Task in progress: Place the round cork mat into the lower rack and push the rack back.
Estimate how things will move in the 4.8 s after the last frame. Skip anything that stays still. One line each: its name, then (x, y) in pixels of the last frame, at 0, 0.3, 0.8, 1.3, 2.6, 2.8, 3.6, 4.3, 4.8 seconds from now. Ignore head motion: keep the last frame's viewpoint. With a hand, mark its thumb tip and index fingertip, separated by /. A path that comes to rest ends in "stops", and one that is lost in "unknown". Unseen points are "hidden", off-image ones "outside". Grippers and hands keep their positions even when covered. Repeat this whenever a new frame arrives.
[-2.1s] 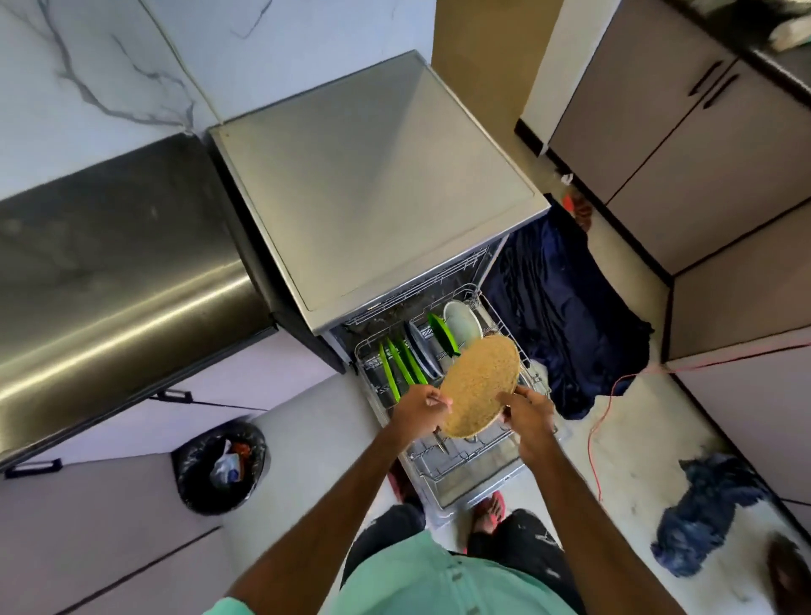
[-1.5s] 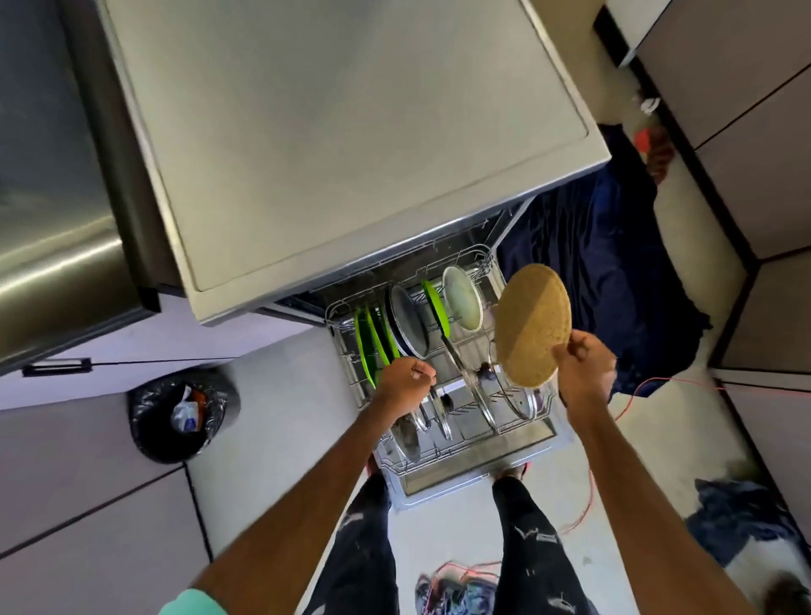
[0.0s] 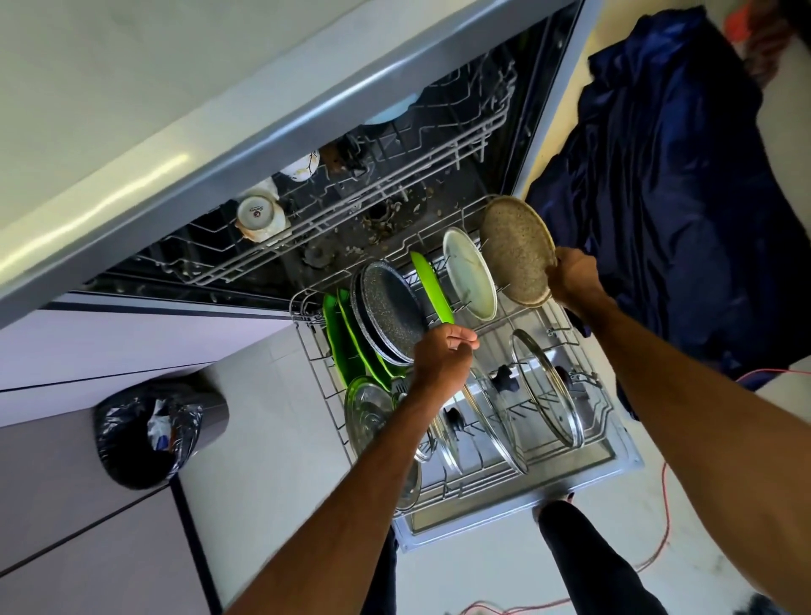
lower wire dish rack: (450, 361) (450, 361) (450, 361) (450, 361) (431, 321) (423, 302) (402, 233) (383, 196) (381, 190)
left hand: (463, 348)/(472, 339) (471, 360)/(478, 352) (493, 460)/(506, 457) (515, 564)/(532, 563) (452, 472)/(447, 462) (442, 450)/(439, 441) (400, 357)/(400, 346) (391, 294)/(384, 286) (391, 296)/(383, 277)
right hand: (551, 266)/(554, 270) (551, 276)/(557, 257) (607, 430)/(598, 417) (593, 540)/(583, 537) (544, 416)/(524, 414) (540, 395)/(517, 393) (482, 306)/(474, 309) (441, 248)/(435, 249) (439, 248)/(426, 236)

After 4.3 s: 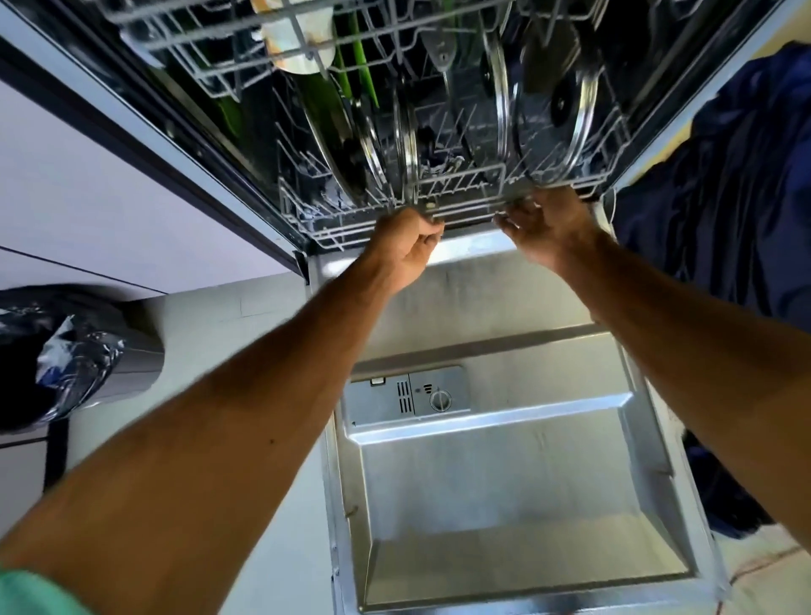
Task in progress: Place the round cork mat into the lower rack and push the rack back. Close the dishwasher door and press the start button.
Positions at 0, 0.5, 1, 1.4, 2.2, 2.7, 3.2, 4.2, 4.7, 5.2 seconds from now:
lower wire dish rack: (450, 133) (448, 129) (436, 163) (436, 163) (436, 163) (436, 163) (436, 163) hidden hidden hidden
steel dishwasher door: (501, 412) (501, 412) (501, 412) (501, 412) (490, 407) (507, 440) (589, 497) (608, 62) outside outside
left hand: (442, 237)/(438, 218) (439, 242)/(437, 209) (490, 412)/(490, 381) outside outside/(472, 597) outside outside unknown
right hand: (525, 198)/(521, 192) (528, 193)/(511, 174) (565, 410)/(538, 397) outside (623, 610)/(568, 587) outside unknown

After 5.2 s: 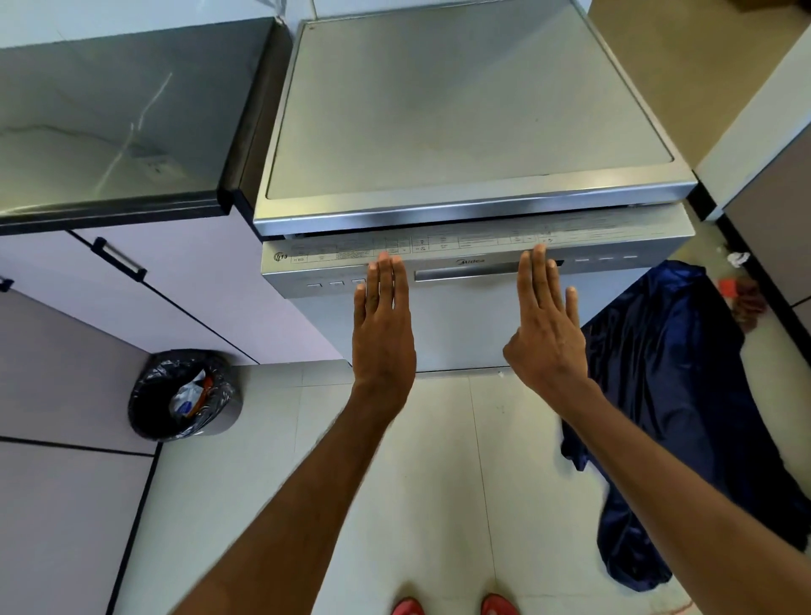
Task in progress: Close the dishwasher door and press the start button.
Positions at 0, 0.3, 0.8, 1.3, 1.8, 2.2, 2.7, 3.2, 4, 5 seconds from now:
left hand: (386, 324)/(391, 260) (408, 303)/(408, 242) (410, 293)/(406, 234) (398, 300)/(405, 232) (384, 309)/(395, 246) (350, 335)/(358, 275) (298, 305)/(291, 257) (172, 77)/(199, 61) outside outside
right hand: (536, 340)/(538, 256) (515, 313)/(528, 230) (482, 309)/(515, 229) (483, 312)/(517, 227) (476, 332)/(500, 249) (451, 371)/(464, 291) (378, 300)/(380, 232) (288, 24)/outside outside outside

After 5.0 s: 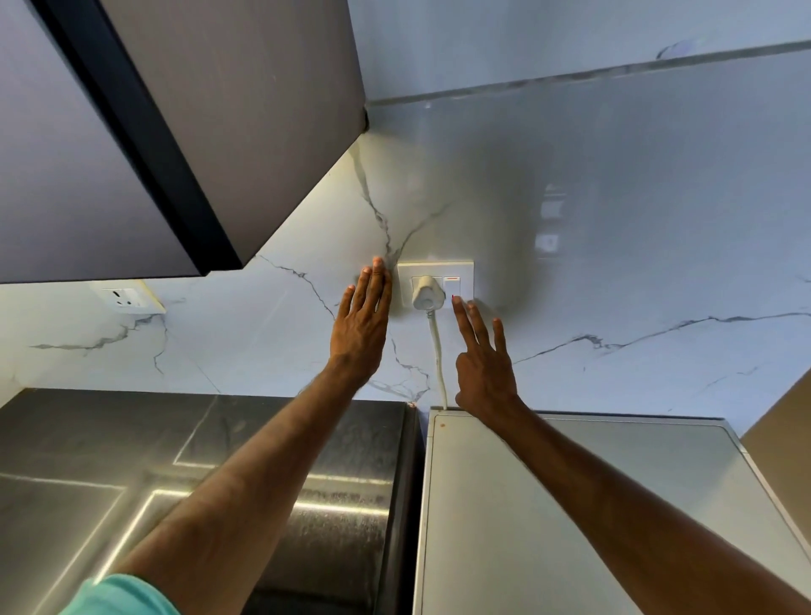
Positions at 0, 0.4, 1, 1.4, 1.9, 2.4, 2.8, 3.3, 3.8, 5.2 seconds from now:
left hand: (361, 325)/(381, 271) (370, 324)/(381, 268) (412, 556)/(421, 512) outside outside outside outside outside outside outside
right hand: (452, 379)/(465, 376) (444, 380)/(458, 377) (499, 581)/(490, 577) outside outside outside outside outside outside outside

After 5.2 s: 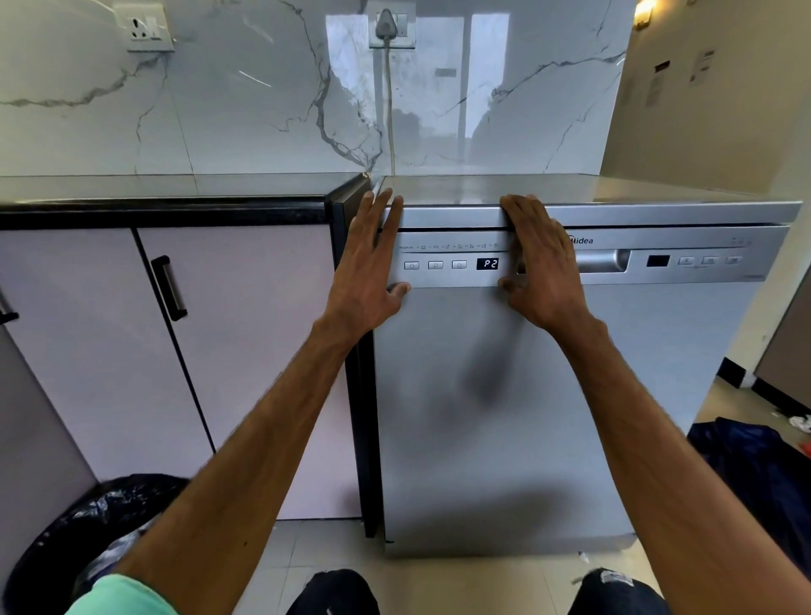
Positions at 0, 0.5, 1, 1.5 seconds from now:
left hand: (411, 281)/(387, 198) (415, 282)/(388, 199) (428, 274)/(387, 202) (421, 274)/(389, 207)
right hand: (504, 286)/(516, 201) (502, 285)/(515, 201) (498, 283)/(514, 201) (513, 262)/(517, 198)

